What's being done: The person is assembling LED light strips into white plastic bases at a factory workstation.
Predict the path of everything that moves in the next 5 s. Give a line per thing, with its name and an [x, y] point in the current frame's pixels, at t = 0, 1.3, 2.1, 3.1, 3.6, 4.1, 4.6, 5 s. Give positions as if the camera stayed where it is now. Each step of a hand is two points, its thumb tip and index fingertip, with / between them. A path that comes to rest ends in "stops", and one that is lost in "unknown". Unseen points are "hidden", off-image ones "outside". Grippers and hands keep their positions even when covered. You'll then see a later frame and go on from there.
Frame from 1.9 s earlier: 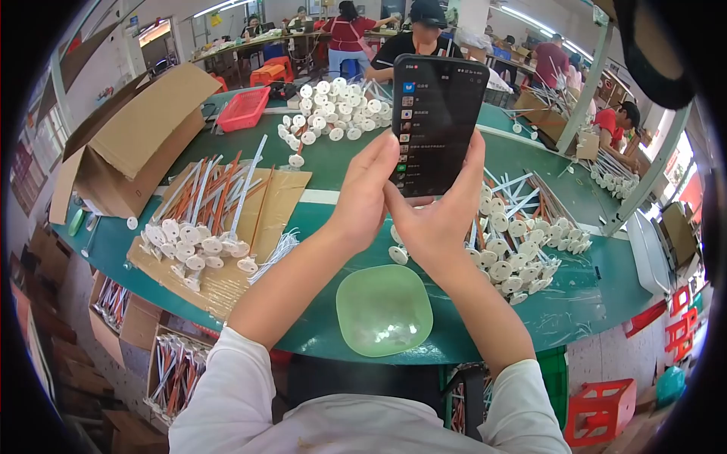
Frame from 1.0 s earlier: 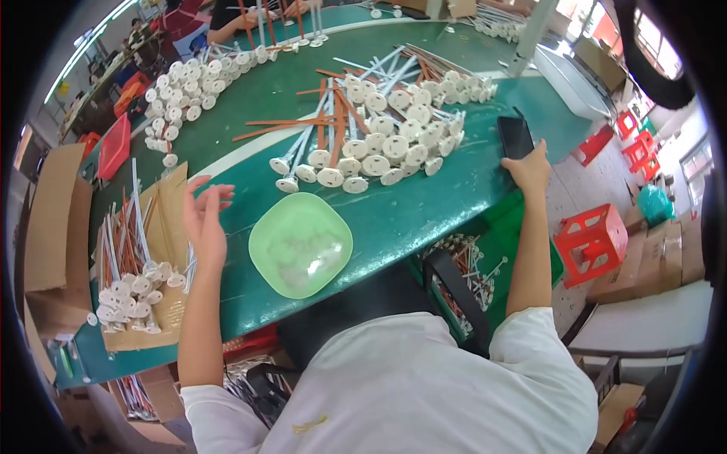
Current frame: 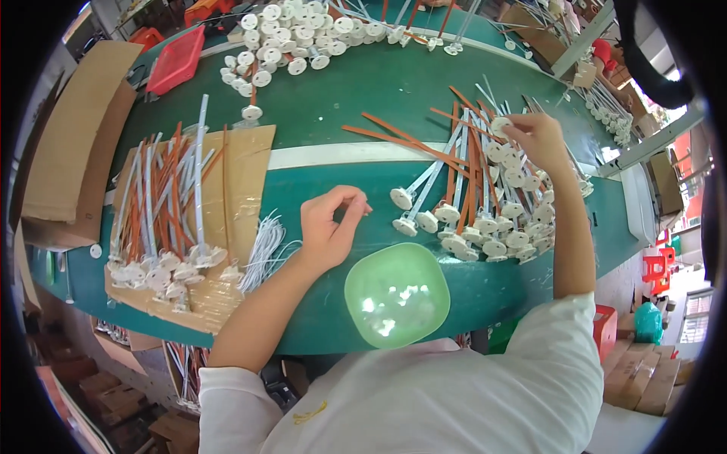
LED strip with white round base: [501, 127] [387, 259] [304, 293] [384, 329] [418, 364] [430, 378] [423, 384] [423, 386]
small clear plastic tab: hidden hidden hidden [411, 317] [428, 372] [439, 384] hidden hidden
left hand: [356, 198]/[361, 197] [381, 271]/[402, 227] [323, 304]/[288, 282] [395, 348]/[375, 313] [422, 394]/[409, 344] [428, 410]/[424, 363] [423, 411]/[422, 371] [422, 420]/[422, 373]
right hand: [508, 129]/[507, 122] [415, 255]/[402, 247] [383, 306]/[375, 291] [421, 313]/[422, 306] [426, 377]/[438, 366] [435, 397]/[447, 380] [429, 399]/[436, 389] [432, 399]/[440, 390]

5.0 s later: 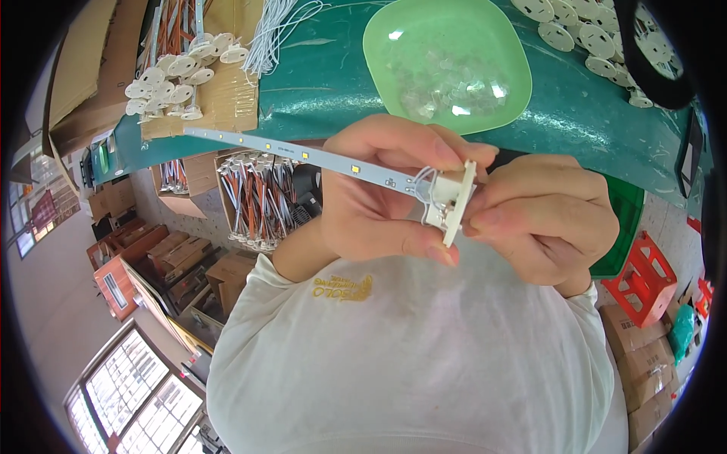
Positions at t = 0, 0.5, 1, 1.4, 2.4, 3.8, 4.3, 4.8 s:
LED strip with white round base: [452, 201] [445, 185] [215, 109] [135, 110] hidden hidden hidden hidden
LED strip with white round base: hidden hidden hidden hidden hidden [494, 78] [396, 172] [383, 198]
left hand: [435, 273]/[449, 158] [428, 266]/[442, 143] [224, 125]/[202, 101] [132, 104]/[127, 119] outside [475, 89]/[497, 42] [384, 204]/[408, 139] [362, 244]/[389, 172]
right hand: [465, 239]/[482, 220] [460, 200]/[470, 199] [572, 108]/[578, 101] [575, 85]/[578, 83] [563, 83]/[567, 83] [501, 104]/[531, 90] [432, 179]/[405, 178] [421, 204]/[408, 205]

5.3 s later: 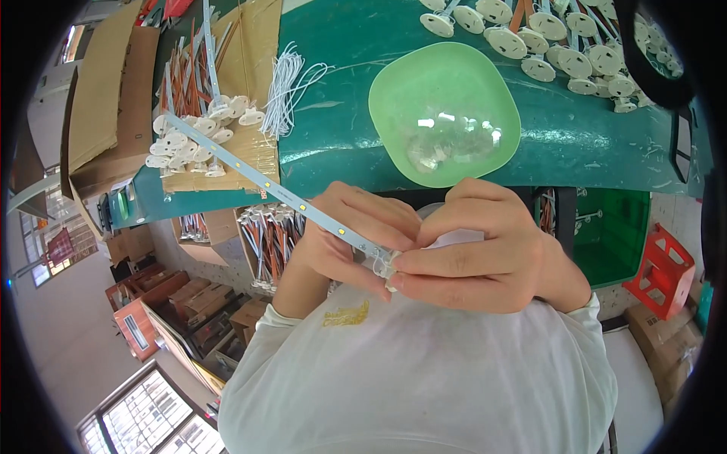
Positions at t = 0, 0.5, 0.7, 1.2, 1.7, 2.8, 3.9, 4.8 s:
LED strip with white round base: [387, 267] [376, 158] [380, 157] [383, 158] [378, 164] [431, 178] [454, 196] [459, 202]
small clear plastic tab: hidden hidden hidden hidden [453, 113] [455, 181] [467, 208] hidden
left hand: [380, 299]/[406, 252] [392, 188]/[369, 136] [397, 187]/[378, 136] [399, 188]/[379, 137] [397, 192]/[374, 137] [446, 230]/[416, 133] [455, 253]/[455, 158] [462, 257]/[464, 173]
right hand: [422, 276]/[407, 277] [476, 123]/[466, 101] [471, 130]/[455, 103] [462, 131]/[453, 123] [467, 117]/[464, 106] [469, 189]/[470, 175] [479, 208]/[485, 200] [484, 211]/[485, 212]

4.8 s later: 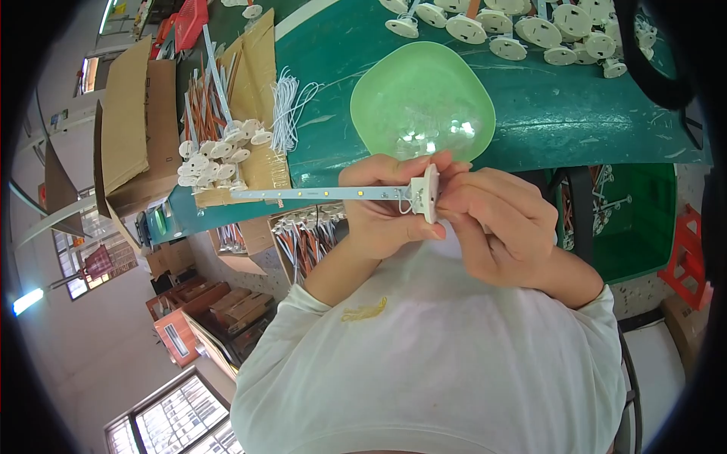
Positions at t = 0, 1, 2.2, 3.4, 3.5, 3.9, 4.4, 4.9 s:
LED strip with white round base: [425, 193] [207, 154] hidden hidden hidden hidden hidden hidden
LED strip with white round base: hidden hidden hidden [467, 90] [452, 127] [425, 150] [424, 157] [420, 170]
left hand: [435, 247]/[421, 165] [211, 160]/[207, 157] outside [470, 107]/[481, 74] [456, 140]/[462, 104] [428, 164]/[426, 122] [431, 164]/[425, 126] [419, 186]/[425, 141]
right hand: [458, 200]/[452, 200] [548, 90]/[547, 87] [561, 76]/[564, 70] [525, 128]/[546, 98] [473, 144]/[482, 123] [446, 155]/[444, 138] [452, 155]/[442, 134] [449, 161]/[435, 152]

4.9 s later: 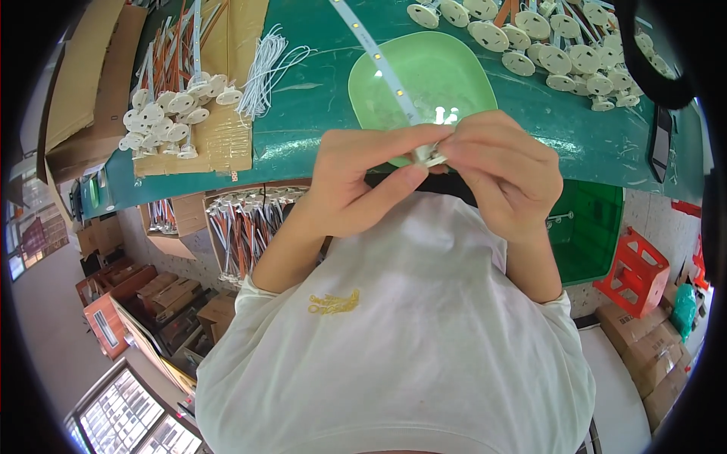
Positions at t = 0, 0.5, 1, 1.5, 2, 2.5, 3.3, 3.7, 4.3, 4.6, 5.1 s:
LED strip with white round base: [429, 155] [389, 153] [389, 147] [383, 133] [407, 139] [413, 161] [428, 162] [316, 89] [137, 99] hidden hidden
small clear plastic tab: hidden hidden [426, 95] [422, 139] [414, 153] [423, 176] hidden hidden hidden hidden hidden
left hand: [421, 172]/[445, 127] [386, 179]/[388, 132] [389, 176]/[389, 133] [391, 163]/[385, 109] [410, 169]/[402, 111] [409, 203]/[415, 138] [429, 205]/[422, 145] [314, 102]/[318, 71] [146, 90]/[130, 77] outside [462, 5]/outside
right hand: [458, 152]/[454, 140] [441, 105]/[429, 92] [441, 106]/[439, 98] [438, 150]/[437, 136] [426, 163]/[427, 153] [429, 184]/[430, 170] [444, 171]/[453, 163] [503, 122]/[509, 119] [540, 88]/[542, 93] [554, 88]/[563, 118] [528, 91]/[545, 114]

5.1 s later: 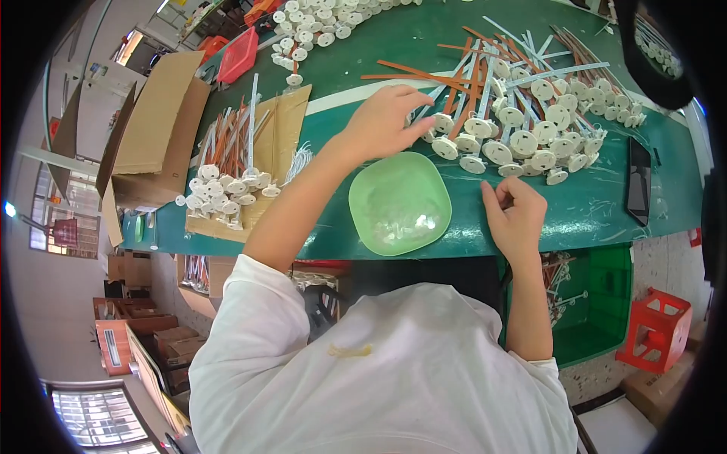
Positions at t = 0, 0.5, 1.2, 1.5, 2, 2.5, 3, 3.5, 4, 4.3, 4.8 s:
LED strip with white round base: hidden [485, 128] [463, 111] [447, 128] [429, 219] [425, 237] [425, 290] [421, 258] [433, 258] [415, 254] [375, 267]
orange-backed LED strip with white round base: hidden hidden [473, 122] [466, 136] [452, 208] [447, 219] [486, 196] stops
left hand: [431, 124]/[427, 105] [475, 128]/[485, 115] [458, 107]/[467, 101] [444, 124]/[456, 118] [418, 223]/[435, 205] [415, 241]/[430, 218] [415, 270]/[425, 256] [412, 255]/[423, 246] [420, 263]/[420, 259] [410, 257]/[397, 255] [368, 288]/[371, 245]
right hand: [486, 185]/[502, 201] [484, 190]/[501, 205] [483, 190]/[500, 202] [483, 191]/[499, 205] [453, 219]/[462, 198] [454, 227]/[460, 212] [488, 204]/[499, 189] [490, 210]/[511, 194] [436, 262]/[452, 254] [432, 256]/[438, 248] [389, 267]/[390, 260]

